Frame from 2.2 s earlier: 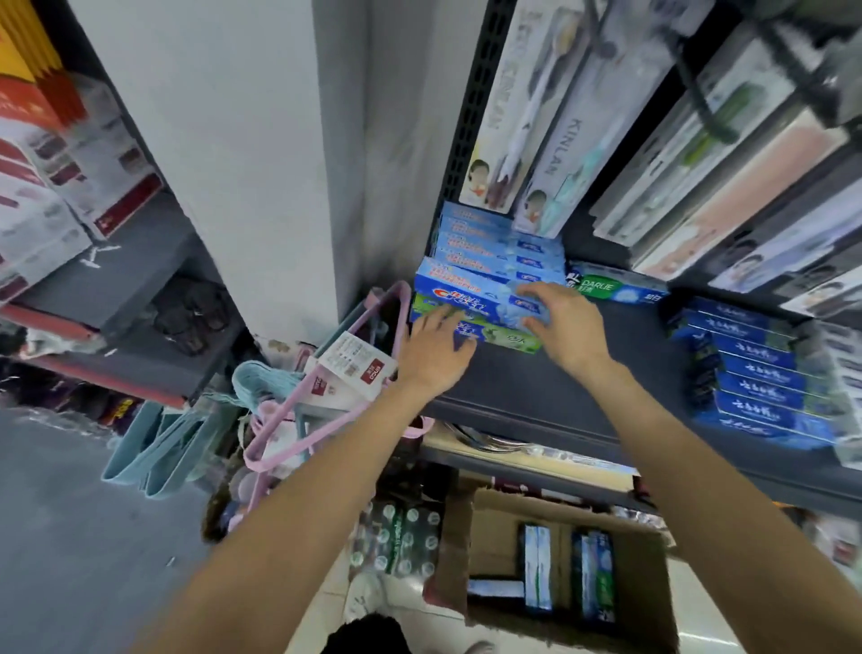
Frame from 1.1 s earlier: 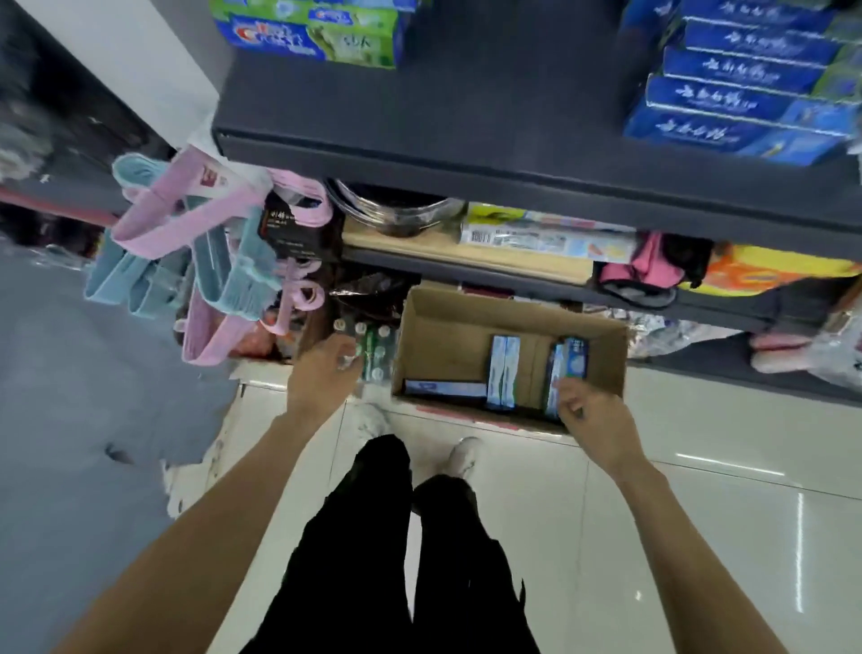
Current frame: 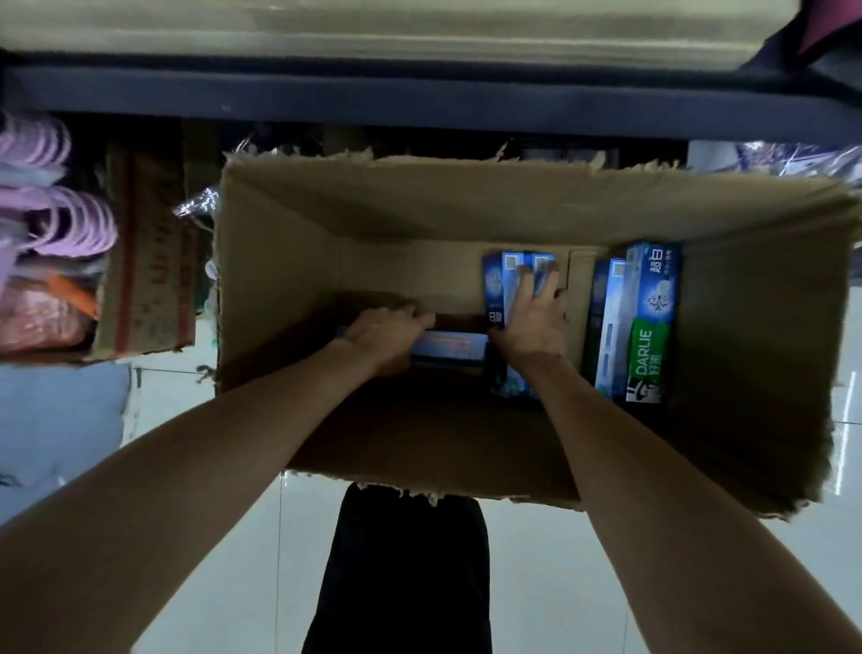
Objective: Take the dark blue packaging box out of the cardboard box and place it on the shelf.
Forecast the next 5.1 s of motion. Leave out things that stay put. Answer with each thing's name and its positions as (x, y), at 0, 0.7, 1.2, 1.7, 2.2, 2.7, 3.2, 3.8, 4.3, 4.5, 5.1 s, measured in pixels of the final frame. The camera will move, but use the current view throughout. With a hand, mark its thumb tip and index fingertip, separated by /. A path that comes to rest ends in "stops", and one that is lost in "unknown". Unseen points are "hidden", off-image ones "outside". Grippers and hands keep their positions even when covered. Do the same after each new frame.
light blue Crest toothpaste box: (424, 345) (414, 281) hidden hidden hidden hidden hidden hidden hidden hidden hidden
blue and green Darlie toothpaste box: (509, 324) (546, 332) hidden hidden hidden hidden hidden hidden hidden hidden hidden
left hand: (409, 355)/(430, 317) (413, 290)/(415, 231) unknown
right hand: (489, 327)/(525, 270) (504, 323)/(543, 309) unknown

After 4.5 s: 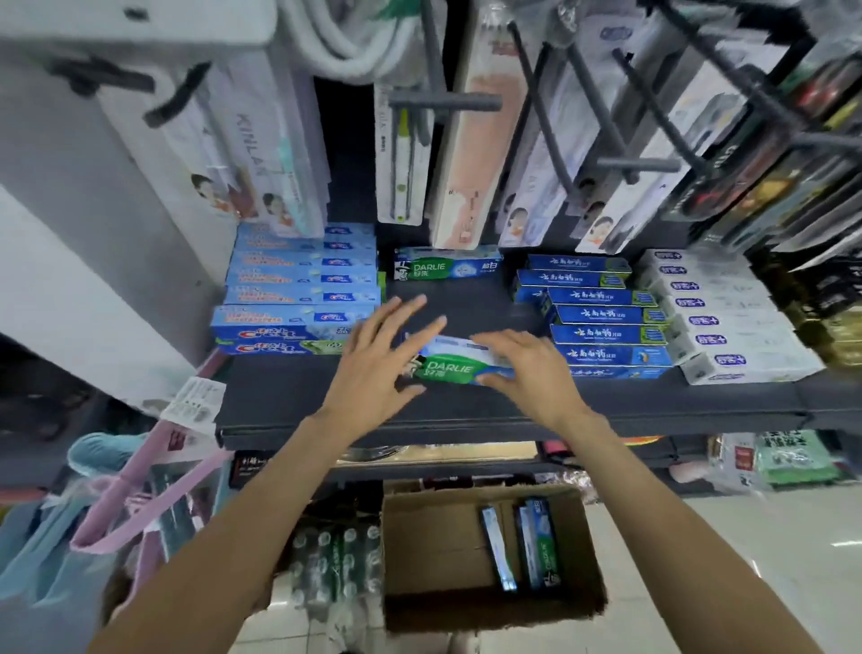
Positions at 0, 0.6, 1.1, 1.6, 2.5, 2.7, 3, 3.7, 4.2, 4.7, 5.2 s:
blue and green Darlie toothpaste box: (455, 361) (452, 275) (447, 268) stops
blue and green Darlie toothpaste box: (497, 547) (497, 547) (497, 547) (502, 546) (470, 551) (488, 569) (529, 587) (413, 535) (434, 491) (510, 468) (463, 304)
blue and green Darlie toothpaste box: (543, 542) (543, 542) (543, 542) (547, 529) (559, 548) (607, 549) (634, 553) (522, 361) (441, 294) (465, 292) (465, 292)
left hand: (416, 389)/(436, 315) (376, 382)/(372, 348) (535, 578)/(532, 558) (511, 536)/(486, 525) (471, 544)/(471, 522) (514, 543)/(478, 536) (568, 566)/(527, 545) (414, 498)/(391, 491) (432, 490)/(407, 468) (523, 464)/(479, 414) (468, 428)/(443, 394)
right hand: (478, 377)/(475, 337) (462, 326)/(446, 302) (593, 584)/(581, 576) (535, 542)/(542, 513) (563, 529)/(590, 513) (629, 531)/(657, 535) (684, 536)/(676, 514) (564, 385)/(564, 356) (494, 294)/(469, 274) (534, 442)/(491, 404) (498, 312)/(487, 290)

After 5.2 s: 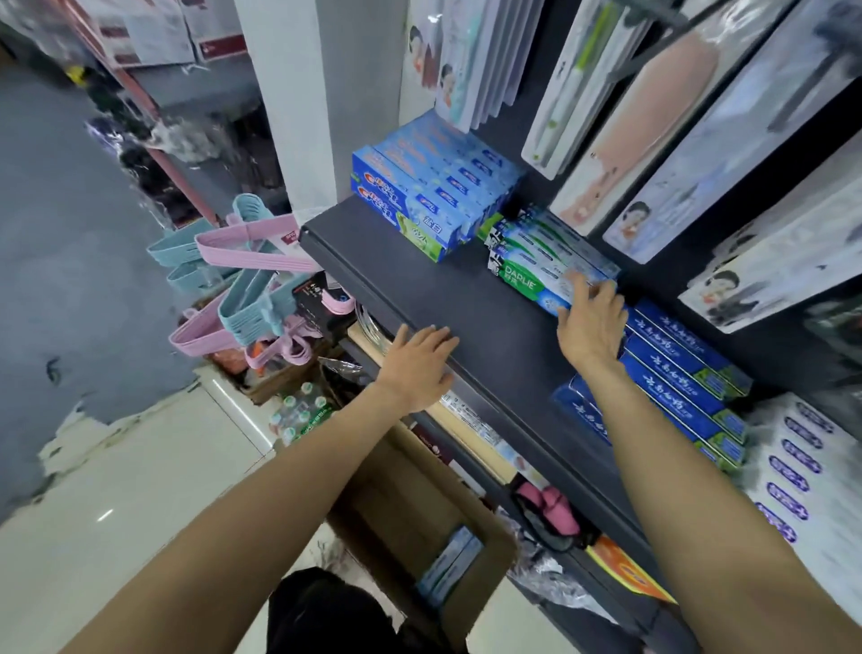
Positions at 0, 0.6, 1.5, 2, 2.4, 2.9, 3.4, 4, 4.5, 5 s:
blue and green Darlie toothpaste box: (443, 562) (443, 562) (427, 538) (428, 524) (408, 518) (385, 534) (412, 478) (526, 300) stops
blue and green Darlie toothpaste box: (455, 572) (455, 572) (457, 560) (446, 552) (432, 550) (443, 612) (502, 598) (652, 488) (610, 441) (531, 433)
left hand: (453, 367)/(459, 330) (363, 465)/(371, 454) (425, 524)/(426, 496) (428, 531)/(429, 487) (421, 522)/(425, 501) (386, 533)/(406, 490) (418, 493)/(419, 448) (517, 296)/(543, 274) (570, 343)/(570, 340) (486, 360)/(493, 342)
right hand: (564, 311)/(571, 287) (483, 554)/(470, 544) (432, 543)/(450, 528) (450, 545)/(468, 517) (437, 539)/(469, 518) (477, 584)/(513, 562) (542, 566)/(599, 542) (735, 501)/(742, 496) (704, 477)/(643, 474) (558, 480)/(583, 437)

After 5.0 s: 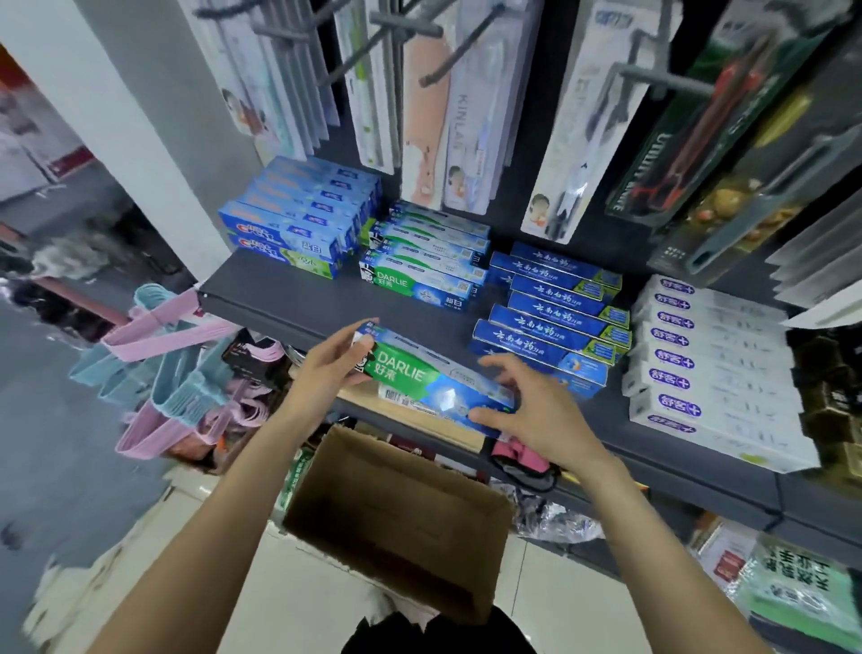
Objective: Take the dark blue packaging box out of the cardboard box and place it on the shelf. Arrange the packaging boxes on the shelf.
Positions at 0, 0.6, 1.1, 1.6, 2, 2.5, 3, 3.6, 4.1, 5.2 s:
blue and green Darlie toothpaste box: (435, 382) (406, 296) (406, 296) (406, 296) hidden hidden hidden hidden hidden hidden
stack of black and gold toothpaste boxes: (832, 405) (832, 405) (832, 405) (832, 405) (832, 405) outside outside outside outside outside
left hand: (371, 336)/(380, 321) (360, 360)/(351, 329) (422, 383)/(430, 368) (795, 506)/(780, 434) outside outside/(843, 370) outside outside outside/(860, 319) outside/(852, 385)
right hand: (466, 409)/(478, 368) (446, 309)/(445, 283) (563, 501)/(556, 479) outside outside outside outside outside outside outside

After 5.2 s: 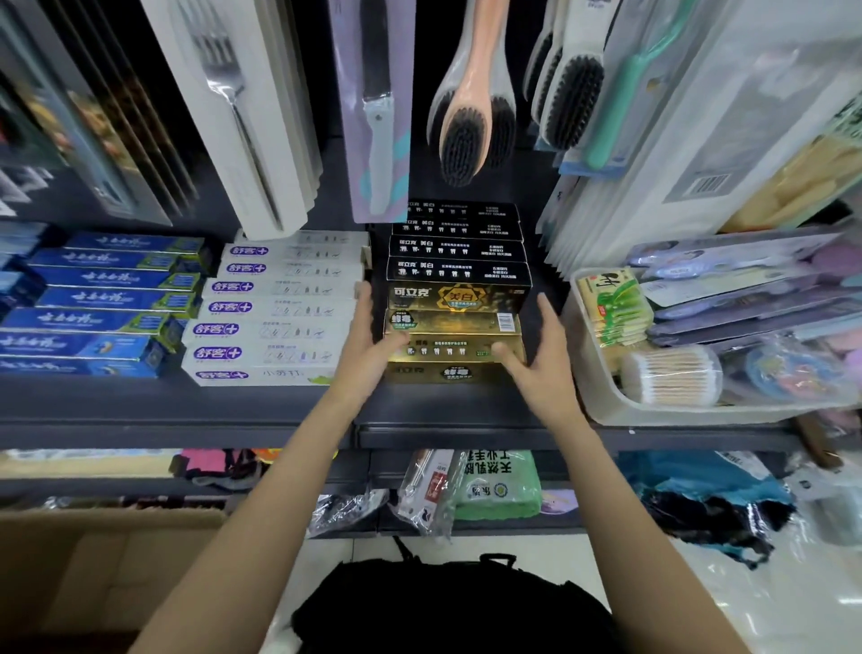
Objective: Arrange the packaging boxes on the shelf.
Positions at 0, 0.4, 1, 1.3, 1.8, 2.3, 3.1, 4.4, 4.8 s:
stack of black and gold toothpaste boxes: (454, 290) (455, 292) (458, 292) (468, 292) (487, 293) (498, 292) (549, 295) stops
stack of white and purple toothpaste boxes: (280, 307) (280, 307) (280, 307) (280, 307) (280, 307) (280, 307) (274, 305) (301, 312) (300, 313)
left hand: (407, 332)/(368, 282) (430, 367)/(382, 300) (440, 365)/(382, 293) (440, 356)/(384, 296) (429, 341)/(384, 293) (421, 324)/(379, 279) (250, 375)/(235, 282) (268, 274)/(246, 235) (270, 273)/(243, 232)
right hand: (496, 342)/(540, 294) (485, 367)/(508, 305) (504, 291)/(511, 247) (500, 295)/(529, 247) (497, 328)/(513, 297) (513, 314)/(540, 292) (319, 322)/(339, 296) (311, 269)/(336, 240) (307, 269)/(328, 242)

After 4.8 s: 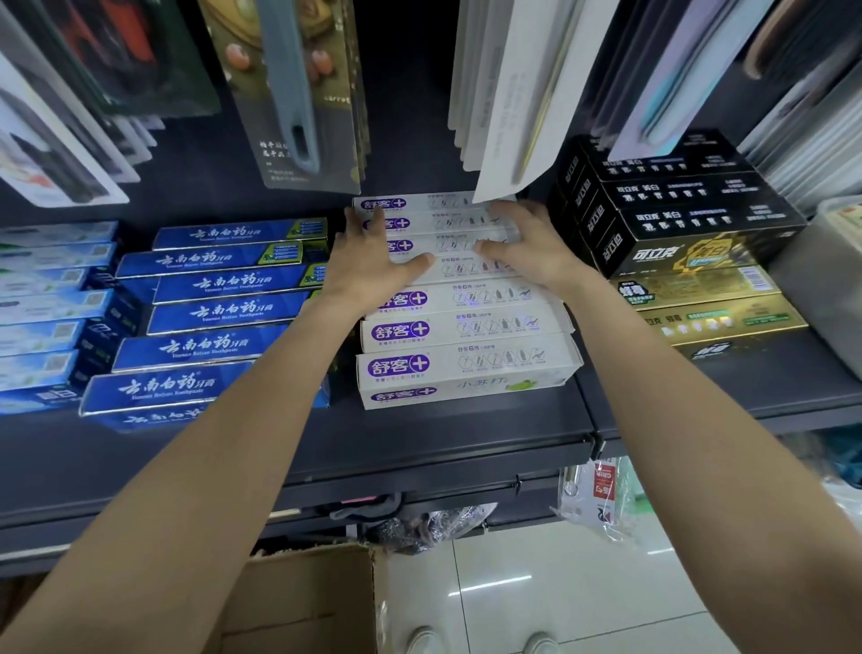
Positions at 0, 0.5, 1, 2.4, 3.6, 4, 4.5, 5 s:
stack of dark blue toothpaste boxes: (215, 321) (215, 321) (215, 321) (215, 316) (253, 312) (200, 312) (214, 298) (231, 299)
left hand: (428, 252)/(376, 203) (450, 345)/(405, 271) (442, 340)/(385, 270) (193, 410)/(169, 318) (221, 267)/(193, 227) (192, 432)/(180, 313) (208, 391)/(204, 297) (221, 393)/(186, 272)
right hand: (475, 241)/(486, 204) (517, 305)/(534, 254) (515, 309)/(516, 268) (231, 310)/(282, 263) (250, 250)/(277, 210) (245, 418)/(244, 330) (233, 362)/(277, 274) (250, 299)/(280, 249)

